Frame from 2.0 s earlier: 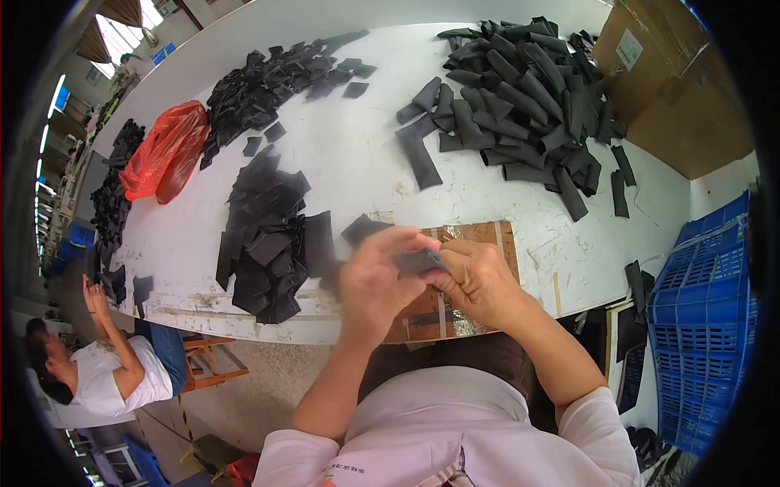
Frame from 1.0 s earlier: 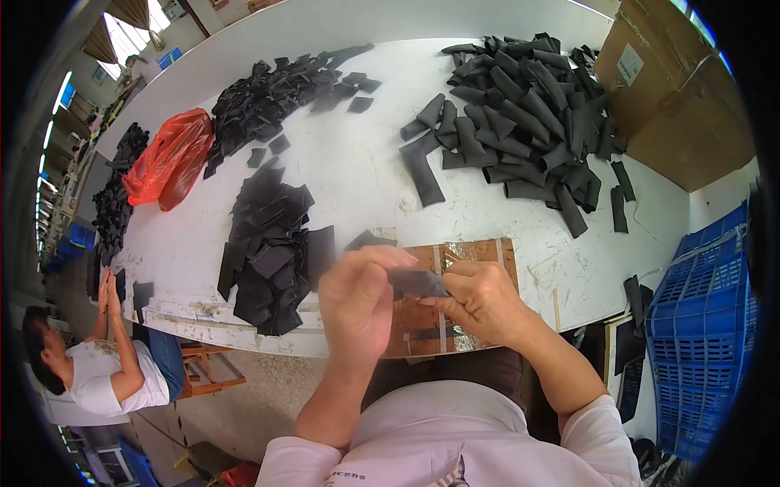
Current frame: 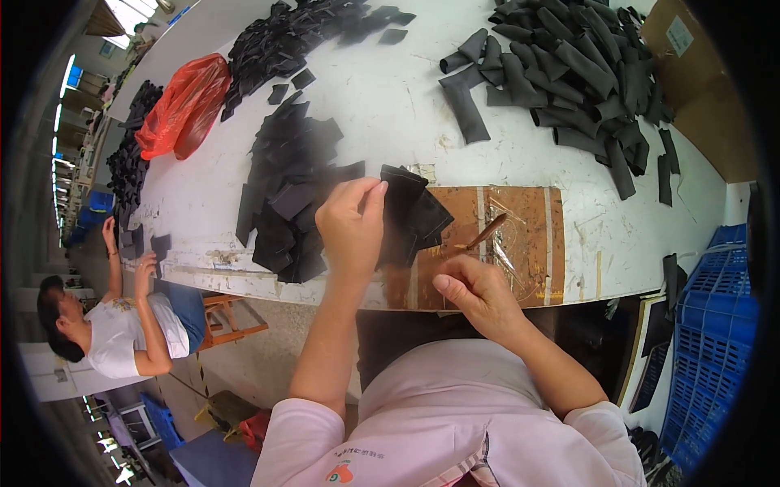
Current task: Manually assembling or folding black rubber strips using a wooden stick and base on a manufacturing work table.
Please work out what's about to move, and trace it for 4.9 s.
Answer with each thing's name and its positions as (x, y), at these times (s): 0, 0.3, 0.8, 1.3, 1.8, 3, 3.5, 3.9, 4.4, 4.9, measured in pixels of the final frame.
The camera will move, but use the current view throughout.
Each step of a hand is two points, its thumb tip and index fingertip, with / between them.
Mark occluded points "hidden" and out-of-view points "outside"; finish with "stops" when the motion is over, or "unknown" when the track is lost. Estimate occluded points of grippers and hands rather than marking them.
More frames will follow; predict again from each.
black rubber sleeve: (400, 202) (416, 211) (428, 213) (425, 216) (422, 218) (420, 222) (424, 218) (395, 241) (416, 262) (427, 264)
left hand: (379, 185)/(375, 184) (378, 198)/(378, 191) (394, 269)/(390, 250) (395, 272)/(392, 255) (393, 271)/(394, 260) (388, 269)/(392, 256) (393, 267)/(392, 258) (378, 265)/(375, 260) (394, 276)/(387, 265) (396, 278)/(392, 254)
right hand: (438, 279)/(443, 277) (401, 236)/(394, 233) (419, 222)/(406, 239) (418, 225)/(405, 241) (416, 227)/(405, 239) (413, 228)/(404, 241) (412, 229)/(402, 240) (414, 270)/(432, 273) (424, 271)/(421, 260) (427, 272)/(431, 282)

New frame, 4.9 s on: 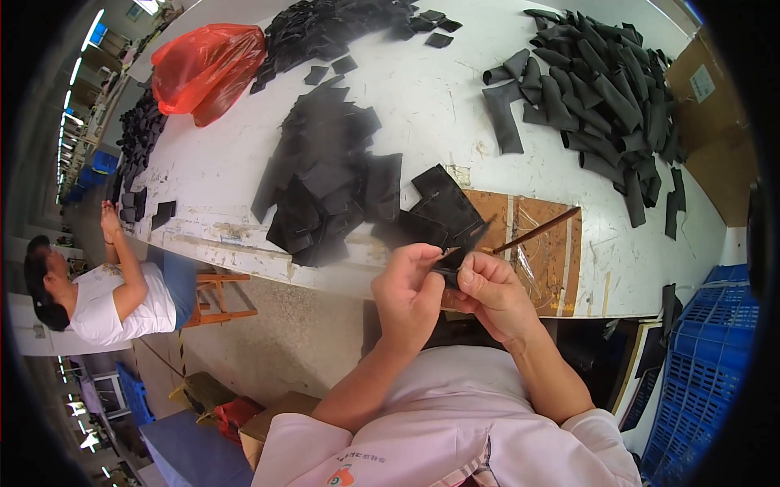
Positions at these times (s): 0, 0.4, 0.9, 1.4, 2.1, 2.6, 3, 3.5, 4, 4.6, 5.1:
black rubber sleeve: (453, 263) (478, 308) (497, 285) (506, 248) (466, 223) (506, 224) (476, 227) (611, 101) (532, 114) stops
black rubber sleeve: (447, 203) (447, 203) (447, 203) (447, 203) (447, 203) (447, 203) (447, 203) (447, 203) (454, 174) (489, 258) (481, 268)
left hand: (429, 271)/(430, 246) (491, 332)/(494, 278) (545, 223)/(576, 203) (529, 236)/(530, 199) (493, 219)/(506, 201) (559, 237)/(556, 219) (495, 200)/(507, 195) (452, 173)/(445, 157) (418, 157)/(414, 154) (442, 302)/(435, 277) (447, 306)/(450, 284)
right hand: (463, 268)/(464, 279) (502, 287)/(498, 295) (579, 207)/(570, 227) (531, 204)/(525, 228) (513, 250)/(538, 245) (509, 248)/(518, 244) (501, 248)/(526, 248) (608, 133)/(572, 160) (504, 274)/(491, 288) (487, 260)/(470, 272) (477, 274)/(462, 275)

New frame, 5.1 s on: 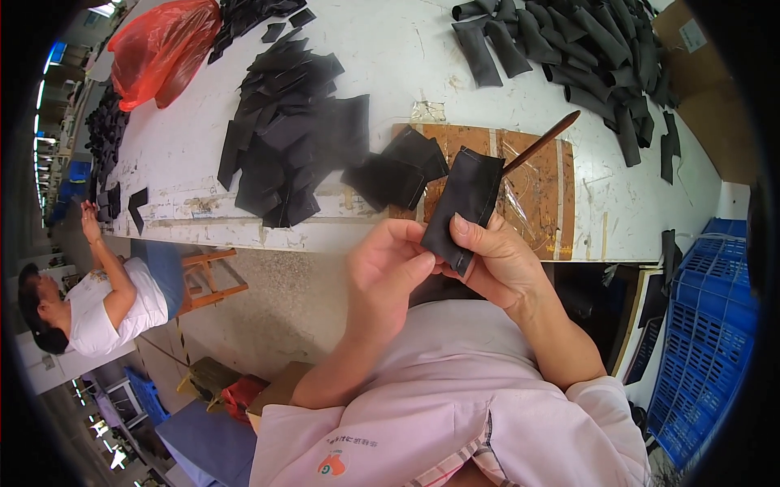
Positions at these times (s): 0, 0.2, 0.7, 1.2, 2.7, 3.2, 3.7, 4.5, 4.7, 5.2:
black rubber sleeve: (463, 208) (459, 207) (462, 199) (435, 207) (419, 222) (438, 296) (470, 271) (551, 132) (601, 162) (534, 142)
left hand: (428, 254)/(429, 229) (425, 253)/(427, 230) (426, 239)/(423, 229) (424, 238)/(423, 233) (417, 246)/(401, 213) (425, 332)/(433, 262) (453, 284)/(444, 237) (469, 125)/(500, 106) (520, 153)/(532, 115) (466, 144)/(485, 124)
right hand: (459, 215)/(442, 217) (456, 213)/(440, 216) (444, 219)/(437, 227) (442, 249)/(446, 230) (441, 236)/(444, 247) (450, 305)/(454, 301) (478, 265)/(478, 262) (536, 127)/(531, 150) (535, 111)/(533, 140) (507, 133)/(502, 160)

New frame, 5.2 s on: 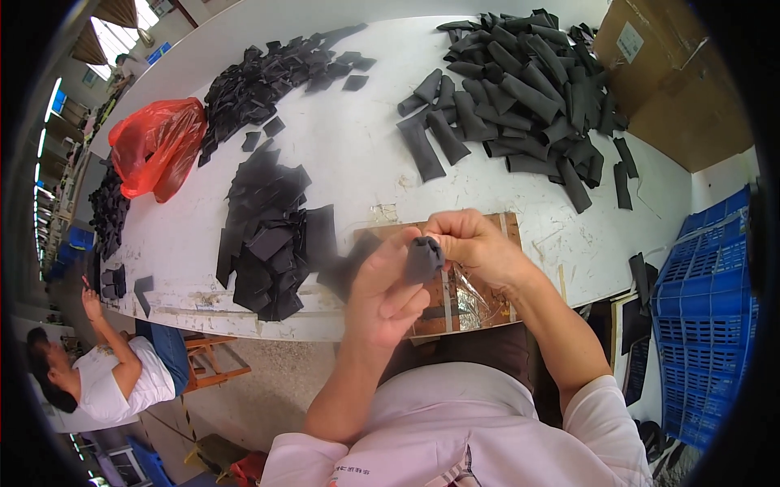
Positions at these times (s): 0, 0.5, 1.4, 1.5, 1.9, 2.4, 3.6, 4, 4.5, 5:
black rubber sleeve: (422, 259) (400, 253) (450, 259) (450, 256) (434, 266) (415, 272) (509, 124) stops
black rubber sleeve: hidden hidden hidden hidden hidden hidden (349, 250) (393, 335) (422, 360) (421, 304)
left hand: (395, 255)/(414, 230) (400, 260)/(410, 242) (447, 258)/(452, 239) (448, 259)/(455, 242) (335, 228)/(346, 207) (376, 252)/(385, 253) (327, 270)/(313, 253) (362, 334)/(381, 312) (398, 345)/(401, 335) (407, 331)/(403, 324)
right hand: (430, 237)/(432, 256) (428, 279)/(452, 253) (447, 269)/(454, 258) (442, 273)/(448, 262) (441, 282)/(451, 268) (430, 283)/(453, 274) (396, 317)/(407, 289) (421, 336)/(427, 328) (432, 351)/(433, 340) (415, 334)/(422, 316)

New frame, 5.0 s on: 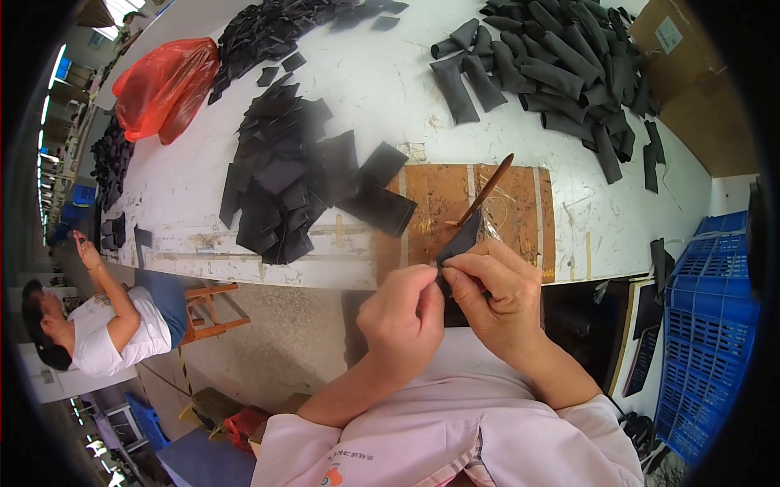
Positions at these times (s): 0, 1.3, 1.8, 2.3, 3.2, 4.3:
black rubber sleeve: (461, 245) (423, 230) (413, 243) (425, 253) (474, 246) (456, 203)
left hand: (432, 281)/(430, 271) (430, 266)/(424, 262) (408, 277)/(400, 254) (419, 283)/(409, 253) (457, 215)/(444, 202) (423, 177)/(455, 142)
right hand: (443, 283)/(453, 263) (441, 271)/(440, 252) (431, 271)/(432, 267) (440, 265)/(441, 274) (495, 237)/(503, 248) (483, 157)/(480, 184)

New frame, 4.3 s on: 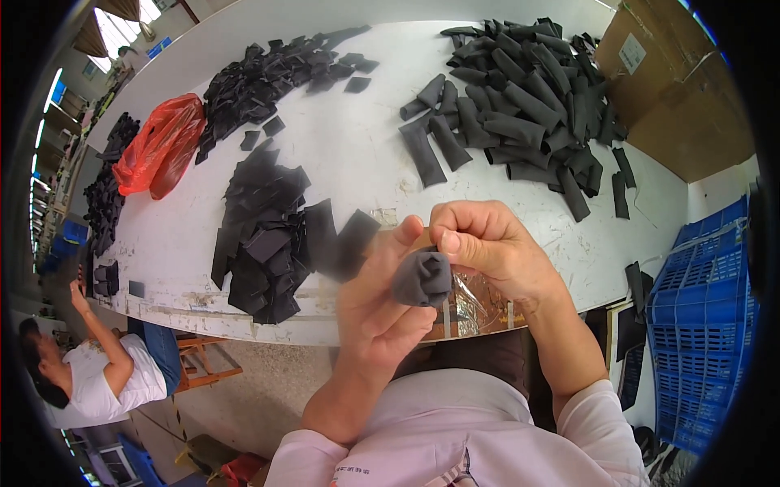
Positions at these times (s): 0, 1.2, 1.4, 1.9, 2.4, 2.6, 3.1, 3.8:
black rubber sleeve: (422, 278) (446, 259) (439, 262) (440, 260) (447, 265) (417, 263) (419, 269) hidden
black rubber sleeve: (356, 236) (356, 236) (356, 236) (356, 236) (356, 236) (356, 236) (356, 236) (371, 224)
left hand: (391, 257)/(419, 222) (461, 275)/(459, 248) (450, 269)/(453, 255) (464, 272)/(466, 257) (454, 273)/(456, 250) (387, 256)/(402, 241) (394, 252)/(392, 251) (367, 226)/(359, 220)
right hand: (443, 237)/(443, 257) (440, 285)/(452, 266) (433, 288)/(443, 267) (441, 286)/(452, 271) (439, 285)/(452, 271) (442, 285)/(464, 274) (439, 285)/(456, 281) (474, 288)/(470, 293)

